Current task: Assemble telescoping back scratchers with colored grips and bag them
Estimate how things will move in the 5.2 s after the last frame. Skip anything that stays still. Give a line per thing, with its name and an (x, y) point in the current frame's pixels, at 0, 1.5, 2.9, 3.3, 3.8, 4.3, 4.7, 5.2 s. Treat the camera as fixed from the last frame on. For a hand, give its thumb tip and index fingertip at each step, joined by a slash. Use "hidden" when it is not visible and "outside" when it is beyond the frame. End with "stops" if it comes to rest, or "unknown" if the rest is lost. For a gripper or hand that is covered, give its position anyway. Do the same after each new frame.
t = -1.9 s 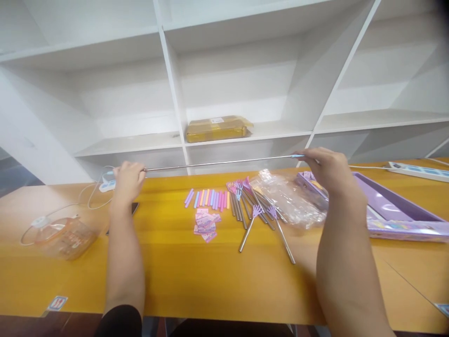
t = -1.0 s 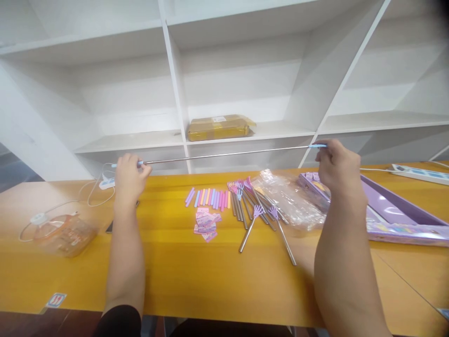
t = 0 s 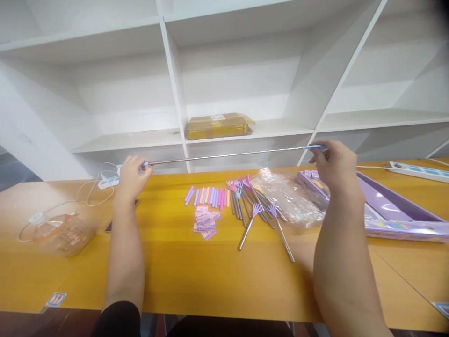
blue telescoping back scratcher: (223, 155) (228, 160) (206, 174) (206, 169) (203, 155) (203, 155) (218, 153) (210, 149)
left hand: (147, 167)/(151, 167) (171, 172)/(180, 167) (202, 177)/(204, 175) (202, 171)/(205, 168) (201, 160)/(204, 154) (186, 159)/(190, 155) (133, 162)/(137, 161) (131, 159)/(132, 156)
right hand: (314, 151)/(309, 149) (298, 151)/(290, 150) (227, 176)/(226, 179) (227, 169)/(225, 171) (230, 156)/(223, 154) (248, 151)/(240, 151) (323, 148)/(315, 151) (314, 141)/(302, 137)

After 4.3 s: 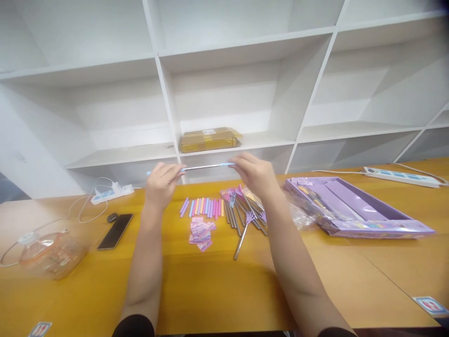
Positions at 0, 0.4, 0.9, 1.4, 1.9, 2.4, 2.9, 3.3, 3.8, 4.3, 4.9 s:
blue telescoping back scratcher: (196, 168) (210, 166) (203, 162) (202, 165) (208, 164) (212, 165) (211, 165) (214, 166) (210, 181) (202, 192) (203, 193)
left hand: (180, 173)/(184, 168) (131, 177)/(134, 175) (129, 174)/(129, 171) (132, 176)/(135, 169) (121, 178)/(126, 176) (127, 177)/(132, 175) (126, 178)/(131, 175) (124, 178)/(129, 177) (175, 188)/(186, 182) (192, 195)/(200, 190) (195, 196)/(202, 191)
right hand: (236, 164)/(230, 163) (301, 159)/(295, 161) (293, 153)/(282, 149) (299, 158)/(287, 155) (311, 155)/(301, 150) (314, 155)/(303, 152) (318, 156)/(304, 153) (319, 156)/(305, 154) (258, 180)/(242, 173) (234, 194)/(224, 193) (236, 193)/(225, 193)

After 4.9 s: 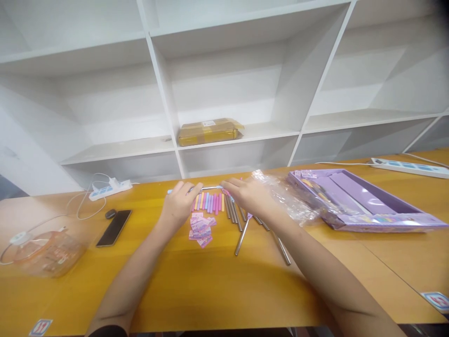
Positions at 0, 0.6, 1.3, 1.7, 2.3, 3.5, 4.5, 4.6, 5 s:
blue telescoping back scratcher: (201, 189) (202, 189) (205, 181) (212, 162) (219, 158) (220, 159) (220, 160) (215, 164) (201, 190)
left hand: (193, 192)/(201, 186) (196, 191)/(199, 189) (182, 184)/(186, 181) (122, 175)/(124, 174) (127, 175)/(128, 173) (130, 173)/(131, 172) (134, 174)/(137, 171) (156, 178)/(160, 174) (200, 192)/(202, 190)
right hand: (237, 188)/(225, 188) (236, 187)/(225, 187) (244, 179)/(238, 181) (321, 153)/(311, 153) (318, 152)/(315, 145) (321, 153)/(314, 146) (317, 152)/(302, 145) (287, 162)/(273, 153) (231, 195)/(222, 192)

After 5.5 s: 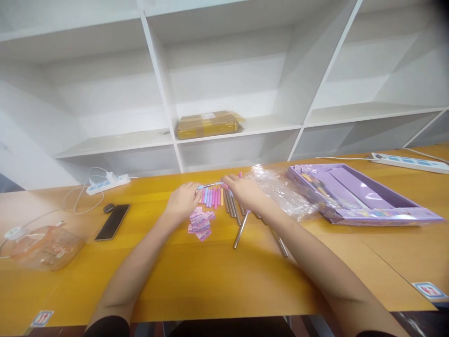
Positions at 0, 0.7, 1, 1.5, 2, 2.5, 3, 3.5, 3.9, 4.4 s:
blue telescoping back scratcher: (208, 186) (208, 194) (207, 194) (205, 188) (218, 193) (220, 202) (259, 170) (237, 193) (234, 195) (229, 194)
clear plastic sleeve bag: hidden hidden hidden (310, 177) (210, 169) (215, 196) (197, 181) (189, 180) (195, 178) (199, 184)
left hand: (201, 190)/(200, 193) (204, 205)/(201, 204) (203, 205)/(200, 205) (201, 201)/(211, 196) (230, 216)/(229, 210) (227, 207)/(232, 208) (193, 180)/(204, 178) (172, 170)/(181, 177) (199, 183)/(196, 177) (212, 191)/(210, 186)
right hand: (236, 187)/(228, 186) (272, 166)/(271, 162) unknown

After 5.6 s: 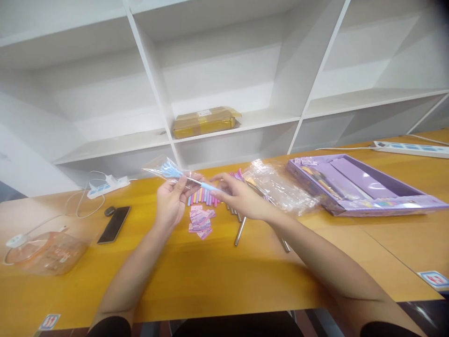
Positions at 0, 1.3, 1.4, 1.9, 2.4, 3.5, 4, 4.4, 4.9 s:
blue telescoping back scratcher: (189, 180) (183, 177) (184, 178) (183, 179) (183, 176) (198, 176) (196, 174) stops
clear plastic sleeve bag: (175, 175) (169, 172) (171, 173) (176, 176) (182, 175) (196, 173) (192, 168) (191, 165) (190, 163)
left hand: (187, 176)/(192, 176) (177, 171)/(176, 173) (180, 172)/(179, 174) (200, 183)/(201, 182) (205, 187)/(205, 183) (203, 186)/(207, 175) (212, 207)/(210, 182) (212, 205)/(208, 176) (212, 202)/(207, 170)
right hand: (210, 192)/(209, 185) (218, 190)/(220, 184) (218, 191)/(221, 188) (215, 192)/(221, 189) (214, 198)/(215, 188) (213, 197)/(216, 199) stops

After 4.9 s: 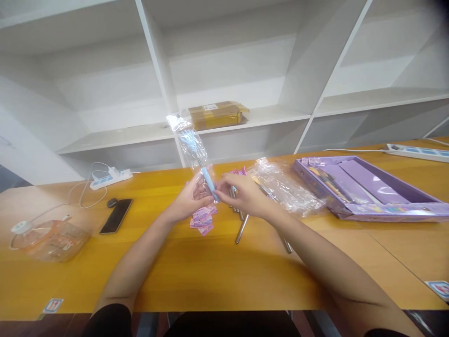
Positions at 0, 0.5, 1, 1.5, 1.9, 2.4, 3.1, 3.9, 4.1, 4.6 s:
blue telescoping back scratcher: (201, 167) (201, 166) (201, 166) (203, 166) (203, 166) (203, 169) (204, 171) (206, 174) (200, 185) (200, 230)
clear plastic sleeve bag: (194, 157) (195, 153) (194, 153) (196, 151) (196, 154) (199, 159) (200, 162) (204, 168) (197, 178) (199, 224)
left hand: (216, 199)/(212, 165) (215, 198)/(210, 164) (213, 189)/(213, 165) (219, 202)/(218, 171) (216, 195)/(219, 171) (211, 194)/(218, 175) (215, 198)/(217, 177) (209, 203)/(220, 183) (198, 182)/(203, 177) (194, 191)/(194, 182)
right hand: (217, 193)/(220, 195) (215, 193)/(220, 192) (209, 195)/(223, 199) (211, 194)/(219, 205) (213, 190)/(216, 203) (218, 186)/(217, 203) (216, 194)/(222, 201) (221, 197)/(224, 209) (211, 208)/(215, 215) (207, 259)/(210, 260)

